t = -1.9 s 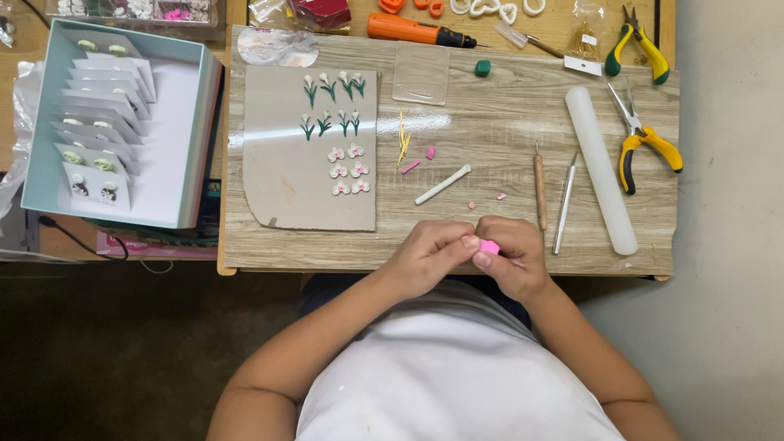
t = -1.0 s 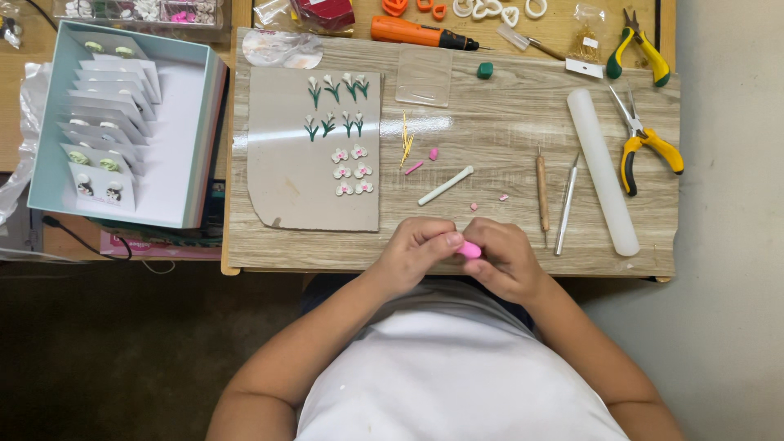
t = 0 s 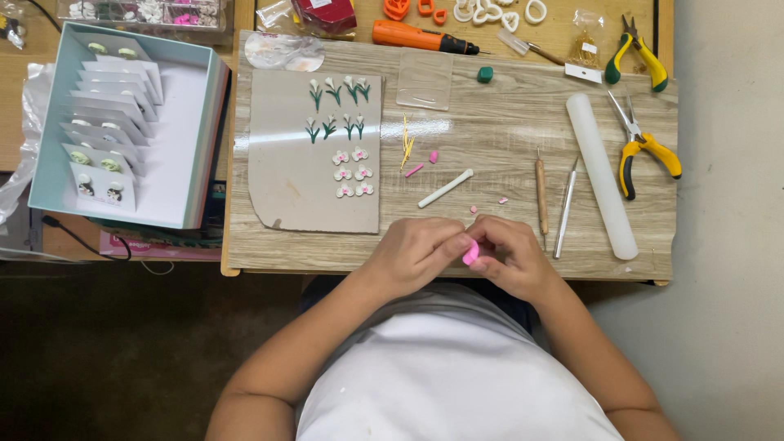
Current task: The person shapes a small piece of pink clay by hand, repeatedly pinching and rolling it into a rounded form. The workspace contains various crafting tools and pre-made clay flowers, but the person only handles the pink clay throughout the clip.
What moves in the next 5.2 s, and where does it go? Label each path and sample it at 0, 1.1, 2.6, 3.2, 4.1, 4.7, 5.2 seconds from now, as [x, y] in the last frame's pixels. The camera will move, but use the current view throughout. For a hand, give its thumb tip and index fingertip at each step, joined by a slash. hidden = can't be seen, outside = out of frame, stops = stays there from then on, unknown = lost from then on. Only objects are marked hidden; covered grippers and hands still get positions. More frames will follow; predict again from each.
pink clay lump: [470, 252] [476, 246] [461, 247] [459, 250] [450, 245] [467, 263] [474, 256]
left hand: [469, 232]/[452, 258] [471, 237]/[469, 271] [466, 256]/[444, 261] [477, 269]/[436, 263] [465, 245]/[438, 255] [474, 265]/[443, 276] [471, 236]/[473, 260]
right hand: [468, 262]/[474, 252] [467, 245]/[477, 270] [453, 263]/[471, 257] [457, 271]/[475, 268] [451, 243]/[468, 251] [458, 281]/[474, 276] [456, 252]/[471, 285]

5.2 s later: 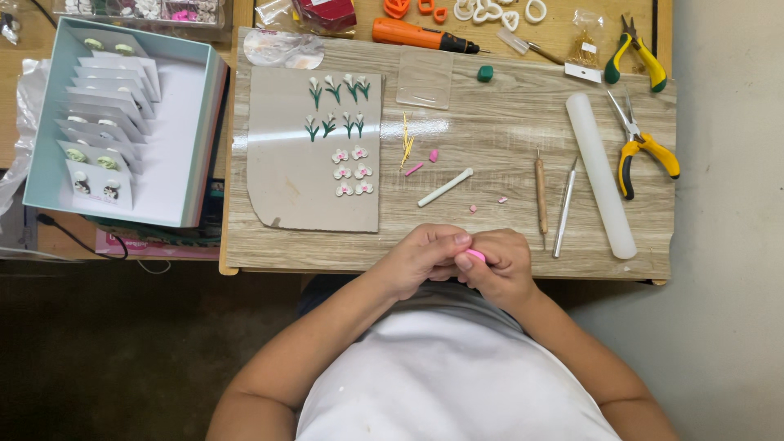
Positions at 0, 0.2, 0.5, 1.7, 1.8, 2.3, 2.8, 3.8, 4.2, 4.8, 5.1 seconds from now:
pink clay lump: [474, 255] [477, 250] [458, 246] [459, 247] [458, 250] [488, 251] [456, 238] [464, 244] [467, 251] [463, 257] [467, 266]
left hand: [471, 235]/[473, 259] [471, 232]/[473, 254] [479, 261]/[476, 268] [471, 258]/[433, 264] [475, 264]/[433, 265] [470, 237]/[452, 256] [462, 234]/[442, 245] [468, 246]/[450, 249] [468, 274]/[452, 244] [470, 265]/[437, 270] [465, 259]/[453, 275]
right hand: [456, 251]/[471, 284] [461, 245]/[469, 279] [473, 237]/[471, 278] [441, 259]/[478, 261] [440, 261]/[480, 263] [463, 234]/[492, 264] [438, 267]/[463, 244] [458, 256]/[469, 258] [464, 250]/[471, 262] [467, 261]/[457, 262] [464, 293]/[465, 273]

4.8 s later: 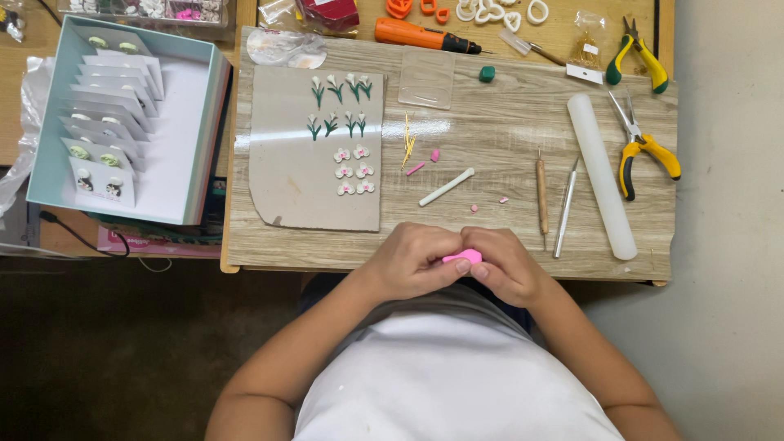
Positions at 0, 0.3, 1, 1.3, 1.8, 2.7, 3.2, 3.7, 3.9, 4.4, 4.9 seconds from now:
pink clay lump: [464, 257] [468, 266] [482, 252] [460, 246] [463, 246] [482, 241] [465, 244] [465, 231] [466, 231] [470, 243] [474, 252]
left hand: [471, 265]/[438, 270] [467, 259]/[454, 276] [474, 258]/[454, 268] [453, 226]/[444, 253] [461, 221]/[444, 256] [489, 289]/[457, 255] [474, 256]/[446, 255] [471, 230]/[458, 251] [468, 227]/[456, 248] [472, 239]/[460, 265] [482, 270]/[451, 267]
right hand: [469, 261]/[458, 263] [466, 293]/[466, 273] [481, 251]/[487, 274] [472, 252]/[466, 270] [464, 257]/[465, 253] [467, 236]/[478, 254] [466, 248]/[461, 261] [476, 233]/[464, 247] [473, 230]/[475, 261] [479, 244]/[481, 273] [473, 256]/[474, 265]

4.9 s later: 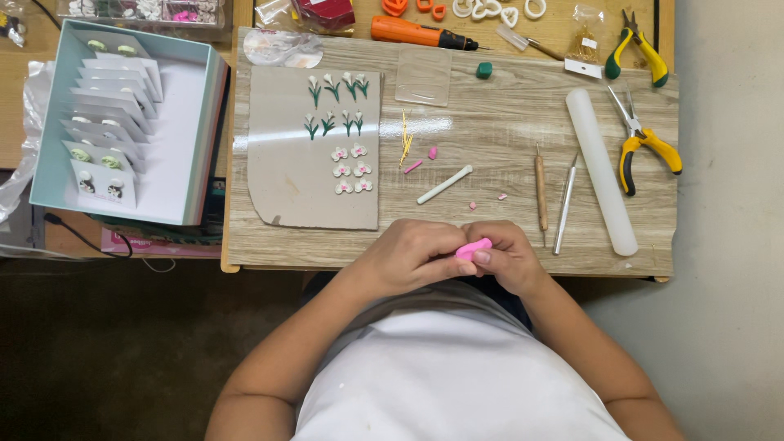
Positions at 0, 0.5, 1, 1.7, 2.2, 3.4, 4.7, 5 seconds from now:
pink clay lump: [473, 249] [479, 242] [463, 243] [462, 245] [466, 227] [455, 241] [517, 131] [516, 128]
left hand: [480, 266]/[449, 264] [469, 245]/[445, 259] [463, 235]/[433, 249] [477, 273]/[444, 260] [473, 249]/[450, 244] [468, 241]/[447, 245] [505, 152]/[512, 135] [499, 149]/[501, 130]
right hand: [472, 253]/[473, 262] [473, 241]/[471, 253] [481, 247]/[479, 267] [452, 257]/[473, 263] [458, 239]/[462, 234] [454, 251]/[470, 253] [519, 149]/[518, 138] [517, 145]/[518, 140]

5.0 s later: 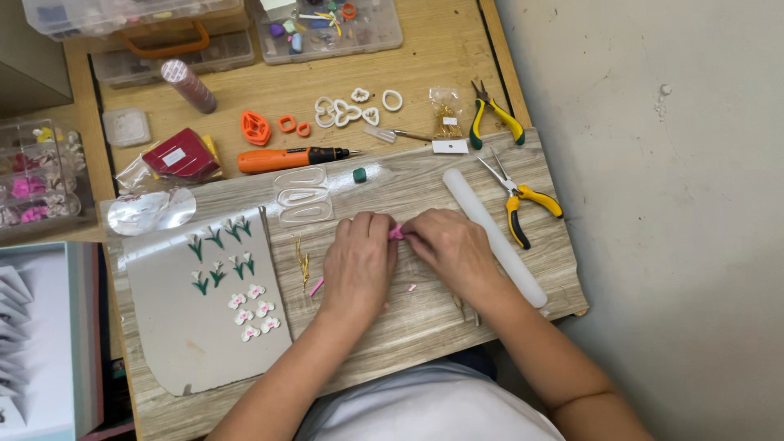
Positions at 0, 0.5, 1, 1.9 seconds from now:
white clay stick: hidden [352, 295] [382, 280] [390, 271]
left hand: [392, 246]/[388, 229] [346, 322]/[330, 313] [361, 301]/[354, 294] [358, 316]/[354, 315]
right hand: [408, 237]/[408, 231] [375, 281]/[371, 274] [408, 271]/[409, 267] [406, 285]/[410, 280]

